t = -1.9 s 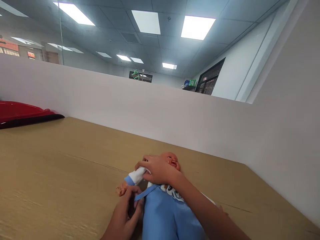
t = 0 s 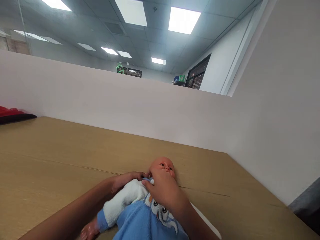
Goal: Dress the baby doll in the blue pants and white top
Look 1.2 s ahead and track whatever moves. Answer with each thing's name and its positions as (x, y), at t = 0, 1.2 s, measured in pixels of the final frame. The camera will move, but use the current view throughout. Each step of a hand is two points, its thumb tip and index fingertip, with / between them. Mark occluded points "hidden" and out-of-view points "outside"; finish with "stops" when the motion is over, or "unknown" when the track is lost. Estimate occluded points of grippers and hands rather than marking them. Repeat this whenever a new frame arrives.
right hand: (144, 181)/(147, 179) (176, 173)/(176, 174)

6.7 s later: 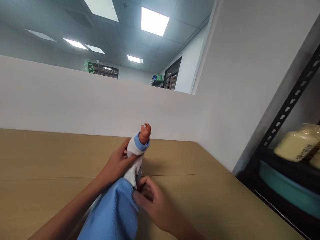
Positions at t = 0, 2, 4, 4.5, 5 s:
blue overall pants: (113, 213) (111, 208) (99, 213) (99, 213) (111, 215)
left hand: (143, 152)/(141, 145) (128, 144)/(134, 146) unknown
right hand: (133, 195)/(136, 194) (137, 188)/(139, 190) (132, 214)/(129, 192) (136, 202)/(142, 193) (155, 171)/(155, 175)

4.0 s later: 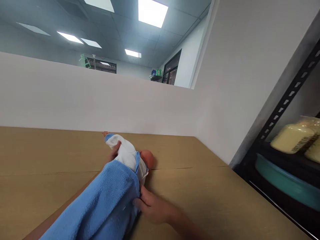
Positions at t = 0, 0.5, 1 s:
blue overall pants: (100, 203) (100, 203) (110, 205)
right hand: (131, 204)/(128, 184) (135, 193)/(141, 185) (153, 164)/(153, 168)

